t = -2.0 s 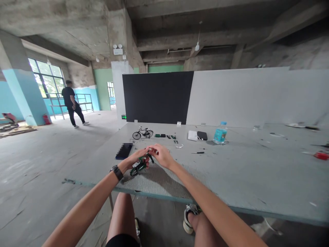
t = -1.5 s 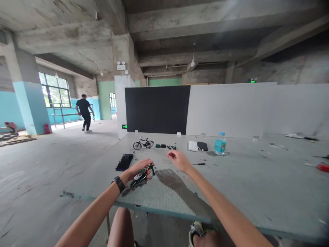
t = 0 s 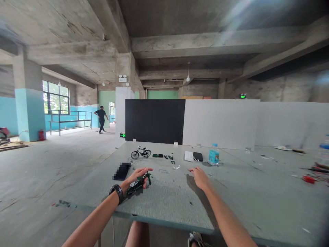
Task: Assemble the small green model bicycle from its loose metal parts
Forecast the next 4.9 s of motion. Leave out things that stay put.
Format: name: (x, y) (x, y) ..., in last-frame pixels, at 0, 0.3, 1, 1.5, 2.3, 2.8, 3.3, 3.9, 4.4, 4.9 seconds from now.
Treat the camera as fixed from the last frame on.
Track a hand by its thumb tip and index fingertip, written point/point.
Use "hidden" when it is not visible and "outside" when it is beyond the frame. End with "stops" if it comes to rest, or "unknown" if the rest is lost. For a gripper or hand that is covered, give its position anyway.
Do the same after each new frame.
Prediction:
small black screwdriver: (190, 171) (188, 172) (181, 176) (176, 179) (167, 182) (167, 181) (166, 182) (165, 180) (152, 176) (151, 175)
left hand: (148, 169)/(154, 170) (147, 169)/(152, 170) (147, 170)/(151, 170) (146, 169)/(151, 170) (147, 169)/(151, 171) (146, 169)/(151, 170) (146, 169)/(151, 171) (146, 169)/(150, 172) (146, 168)/(144, 169) (146, 168)/(144, 168)
right hand: (195, 174)/(189, 172) (193, 172)/(188, 171) (186, 171)/(183, 171) (175, 178)/(172, 179) (166, 181)/(161, 182) (166, 181)/(161, 182) (166, 181)/(161, 182) (165, 178)/(161, 180) (150, 173)/(146, 172) (150, 173)/(146, 171)

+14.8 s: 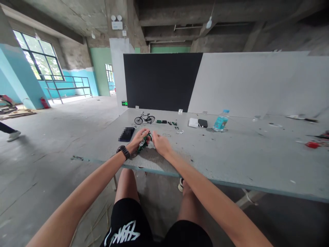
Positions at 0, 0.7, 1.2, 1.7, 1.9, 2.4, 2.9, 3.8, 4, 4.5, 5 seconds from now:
green model bicycle: (143, 143) (142, 143) (143, 143) (143, 142) (144, 141) (141, 142) (141, 143) (145, 136) (149, 133) (150, 129) (150, 133)
small black screwdriver: (154, 136) (155, 135) (187, 142) (190, 144) stops
small green bicycle kickstand: (177, 128) (177, 128) (177, 128) (177, 128) (177, 128) (177, 128) (177, 128) (177, 128) (177, 128) (177, 128) (167, 128)
left hand: (149, 131)/(149, 134) (150, 131)/(149, 134) (150, 130)/(150, 133) (147, 127)/(149, 130) (147, 127)/(148, 129) (148, 129)/(147, 130) (150, 135)/(148, 136) (148, 128)/(150, 123) (152, 122)/(152, 124) (149, 119)/(149, 121) (151, 121)/(152, 118)
right hand: (153, 138)/(152, 137) (151, 133)/(154, 137) (187, 140)/(186, 142) (156, 139)/(156, 137) (154, 140)/(153, 139) (166, 132)/(166, 131) (178, 134)/(176, 133) (176, 133)/(175, 132) (161, 129)/(158, 132) (159, 128)/(158, 132) (173, 131)/(173, 130)

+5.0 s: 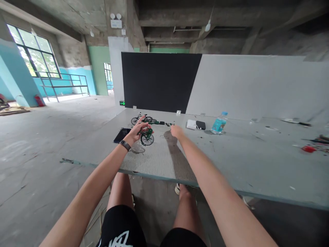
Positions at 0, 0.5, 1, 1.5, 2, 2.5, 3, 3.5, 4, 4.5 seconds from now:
green model bicycle: (147, 134) (146, 133) (146, 131) (145, 132) (150, 131) (151, 132) (147, 127) stops
small green bicycle kickstand: (164, 130) (153, 130) (153, 133) (151, 135) (156, 132) (158, 133) (160, 129) (160, 129) (157, 131) (156, 131)
left hand: (148, 122)/(149, 119) (146, 121)/(146, 119) (145, 122)/(143, 122) (146, 123)/(144, 122) (152, 126)/(151, 126) (155, 137)/(154, 131) (151, 129)/(148, 125) stops
right hand: (170, 133)/(171, 132) (154, 133)/(151, 131) (151, 133)/(151, 131) (149, 133)/(151, 133) (154, 130)/(157, 131) (155, 132)/(153, 130) (159, 129)/(158, 128) (158, 128)/(158, 126) (155, 130)/(154, 130) (156, 130)/(155, 129)

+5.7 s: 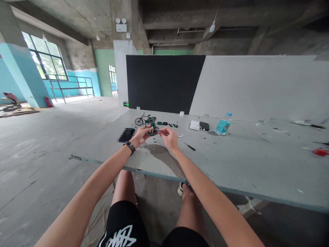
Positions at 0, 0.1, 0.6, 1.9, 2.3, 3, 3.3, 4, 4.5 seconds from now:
small black screwdriver: (190, 147) (190, 147) (190, 147) hidden (186, 147) (168, 137) (168, 138) (170, 139) (170, 140)
right hand: (158, 130)/(159, 132) (157, 131)/(159, 132) (156, 131)/(160, 132) (165, 131)/(167, 130) (186, 147)/(186, 148) (169, 137)/(165, 137) (169, 140)/(165, 139) (169, 141)/(167, 140) (171, 139)/(168, 139)

